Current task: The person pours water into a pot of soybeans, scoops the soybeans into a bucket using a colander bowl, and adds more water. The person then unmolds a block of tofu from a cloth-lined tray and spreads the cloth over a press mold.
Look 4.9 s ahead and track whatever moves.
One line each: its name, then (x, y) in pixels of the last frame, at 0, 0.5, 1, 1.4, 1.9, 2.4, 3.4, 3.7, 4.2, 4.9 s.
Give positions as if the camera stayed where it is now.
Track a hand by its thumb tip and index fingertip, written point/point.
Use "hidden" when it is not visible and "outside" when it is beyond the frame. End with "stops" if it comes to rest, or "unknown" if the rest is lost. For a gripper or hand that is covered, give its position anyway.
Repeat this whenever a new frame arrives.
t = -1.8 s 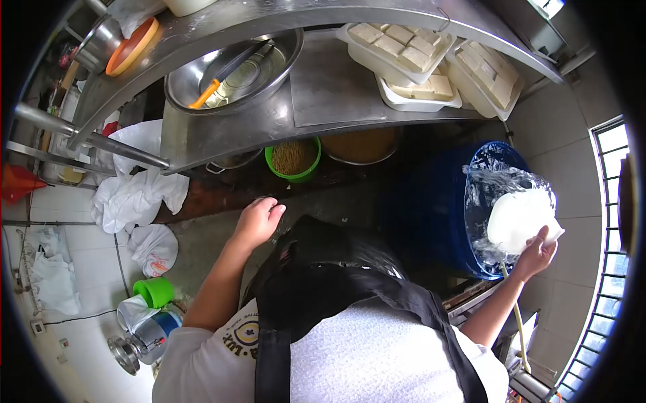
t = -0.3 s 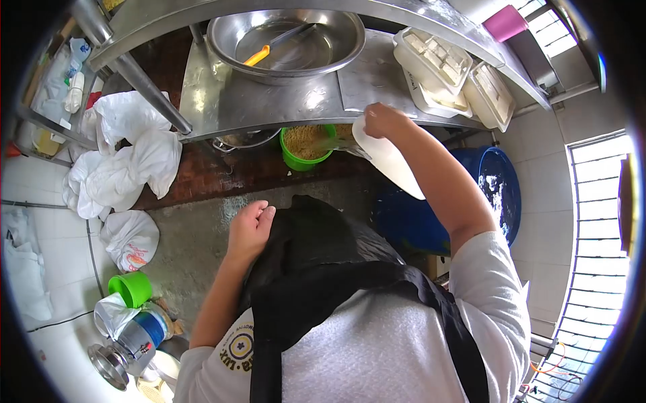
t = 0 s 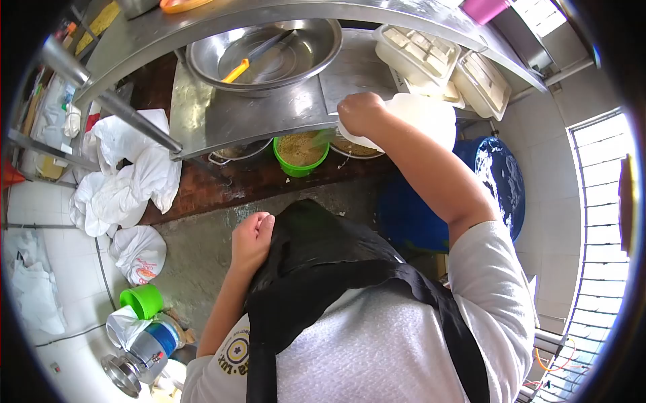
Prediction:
white plastic jug scoop: (416, 121) (513, 199) (503, 210) (485, 187) (497, 188) (515, 189) (281, 203) (265, 188) (251, 176) (288, 192)
left hand: (270, 218)/(267, 217) (294, 204)/(285, 197) (310, 200)/(302, 194) (312, 209)/(302, 204) (316, 213)/(306, 207) (272, 177)/(258, 166) (122, 80)/(110, 89) (122, 80)/(109, 90) (117, 86)/(108, 94) (125, 81)/(113, 90)
right hand: (356, 120)/(355, 118) (498, 180)/(499, 172) (487, 203)/(489, 199) (478, 199)/(479, 196) (478, 193)/(482, 196) (534, 188)/(531, 193) (289, 175)/(299, 171) (249, 155)/(268, 154) (226, 144)/(248, 147) (276, 164)/(297, 161)

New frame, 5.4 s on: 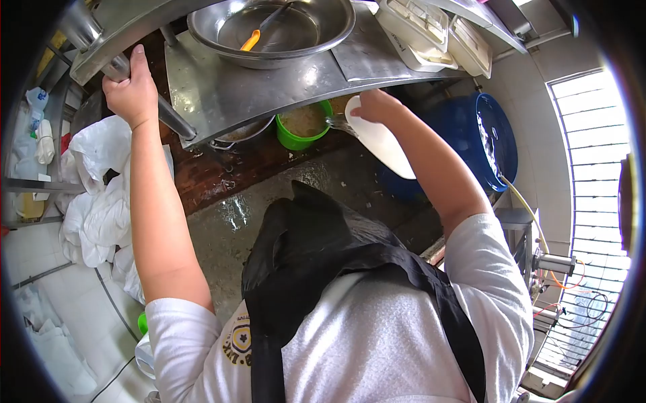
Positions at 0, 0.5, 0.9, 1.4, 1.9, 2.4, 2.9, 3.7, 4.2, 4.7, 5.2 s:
white plastic jug scoop: (382, 141) (434, 100) (484, 101) (504, 157) (482, 139) (488, 140) (510, 138) (380, 146) (380, 144) (376, 134) (367, 165)
left hand: (139, 47)/(130, 61) (140, 45)/(128, 62) (139, 47)/(120, 74) (130, 63)/(129, 72) (134, 63)/(133, 72) (143, 55)/(139, 63) (141, 55)/(143, 62) (141, 53)/(128, 77) (143, 50)/(129, 77) (139, 53)/(126, 72) (141, 52)/(126, 69)
right hand: (352, 115)/(364, 104) (374, 92)/(374, 88) (477, 97)/(485, 84) (490, 155)/(493, 145) (476, 150)/(477, 147) (496, 134)/(495, 141) (537, 139)/(533, 144) (375, 113)/(380, 111) (360, 110)/(370, 110) (364, 101)/(371, 99) (357, 146)/(365, 138)

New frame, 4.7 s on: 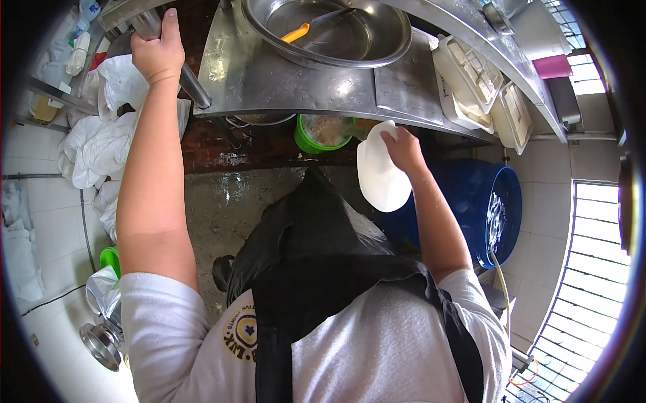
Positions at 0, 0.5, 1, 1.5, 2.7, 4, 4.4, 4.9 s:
white plastic jug scoop: (383, 171) (364, 197) (340, 181) (334, 148) (492, 209) (418, 193) (312, 169) (290, 155)
left hand: (174, 11)/(158, 25) (174, 11)/(158, 23) (174, 13)/(155, 32) (175, 14)/(156, 32) (171, 20)/(165, 31) (178, 19)/(170, 35) (179, 21)/(164, 40) (180, 23)/(163, 40)
right hand: (382, 134)/(392, 134) (360, 175)/(372, 169) (314, 153)/(330, 151) (322, 107)/(338, 107) (489, 212)/(489, 208) (447, 186)/(449, 186) (311, 136)/(327, 139) (272, 114)/(290, 127)

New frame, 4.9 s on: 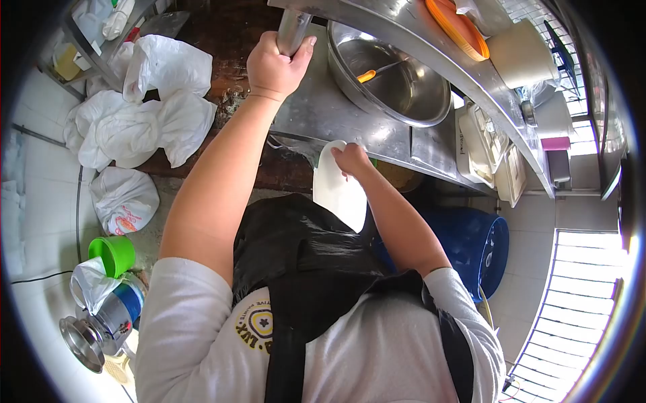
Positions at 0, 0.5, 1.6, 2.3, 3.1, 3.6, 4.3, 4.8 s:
white plastic jug scoop: (338, 188) (341, 180) (377, 229) (373, 209) (428, 291) (493, 255) stops
large steel bowl: (390, 76) (390, 76) (390, 76) (390, 76) (390, 76) (390, 76) (397, 164) (433, 236)
left hand: (316, 41)/(286, 46) (316, 42)/(286, 45) (311, 38)/(283, 41) (301, 84)/(280, 73) (419, 223)/(414, 217) (430, 162)/(415, 167) (368, 166)/(364, 171) (389, 239)/(388, 238)
right hand: (333, 148)/(344, 163) (339, 137)/(351, 153) (403, 204)/(407, 208) (438, 236)/(430, 238) (476, 328)/(471, 326) (485, 278)/(486, 276) (442, 229)/(432, 225) (428, 283)/(455, 277)

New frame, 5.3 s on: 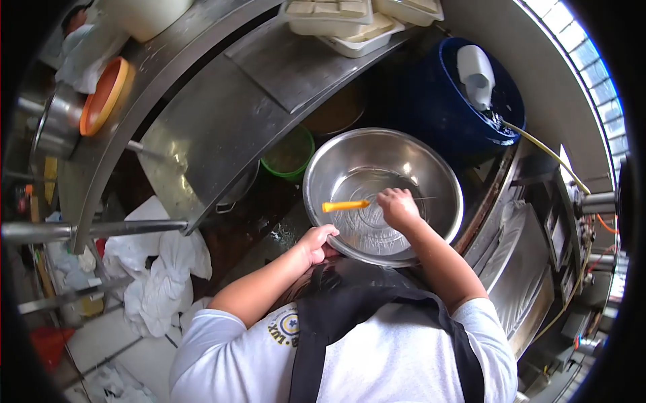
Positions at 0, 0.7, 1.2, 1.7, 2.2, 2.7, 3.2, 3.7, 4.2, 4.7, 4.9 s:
large steel bowl: (383, 196) (262, 175) (230, 200) (234, 195) (238, 191) stops
orange-handled knife: (376, 203) (426, 163) (381, 155) (384, 57) (352, 1) stops
flat steel tray: (288, 66) (288, 66) (288, 66) (288, 66) (288, 66) (288, 66) (304, 79) (457, 156) (521, 399) (517, 377) (517, 363)
left hand: (336, 230)/(341, 232) (237, 195)/(241, 195) (239, 190)/(249, 202) (236, 193)/(248, 205) (273, 225)/(270, 231) (293, 126)/(284, 115) (287, 139)/(293, 117) (458, 218)/(464, 205) (566, 371)/(571, 361) (515, 351)/(510, 349) (501, 350)/(498, 346)
right hand: (388, 205)/(383, 201) (456, 169)/(457, 166) (406, 152)/(405, 149) (408, 52)/(411, 50) outside (396, 157)/(392, 160) (403, 300)/(401, 300) (421, 371)/(420, 368) outside (502, 398)/(497, 397) (512, 376)/(508, 379)

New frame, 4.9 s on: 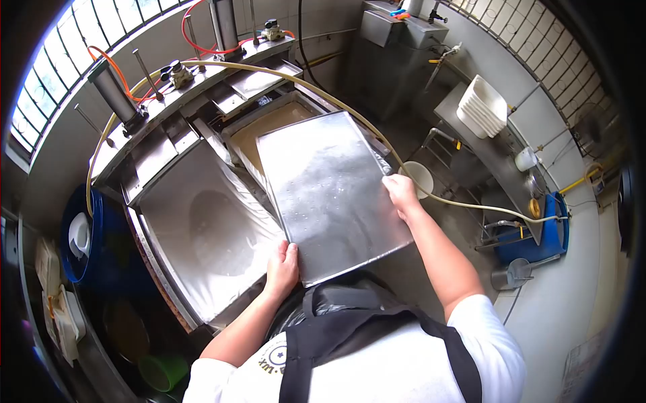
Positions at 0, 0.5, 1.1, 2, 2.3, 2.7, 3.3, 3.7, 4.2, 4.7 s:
flat steel tray: (333, 196) (312, 150) (307, 153) (326, 208) (283, 337) outside outside outside outside (111, 395)
cloth-lined tofu mold tray: (257, 136) (257, 136) (312, 150) (339, 210) (292, 351) outside outside outside outside (110, 397)
left hand: (293, 245)/(294, 242) (283, 197)/(278, 201) (266, 168)/(255, 179) (315, 280)/(319, 288) (307, 388)/(314, 389) outside outside outside outside outside
right hand: (384, 178)/(387, 188) (346, 130)/(348, 128) (336, 129)/(339, 126) (376, 174)/(382, 171) (327, 264)/(328, 254) (242, 372)/(244, 362) (141, 391)/(139, 385) (128, 390)/(126, 384) (125, 391)/(120, 383) (102, 370)/(103, 366)

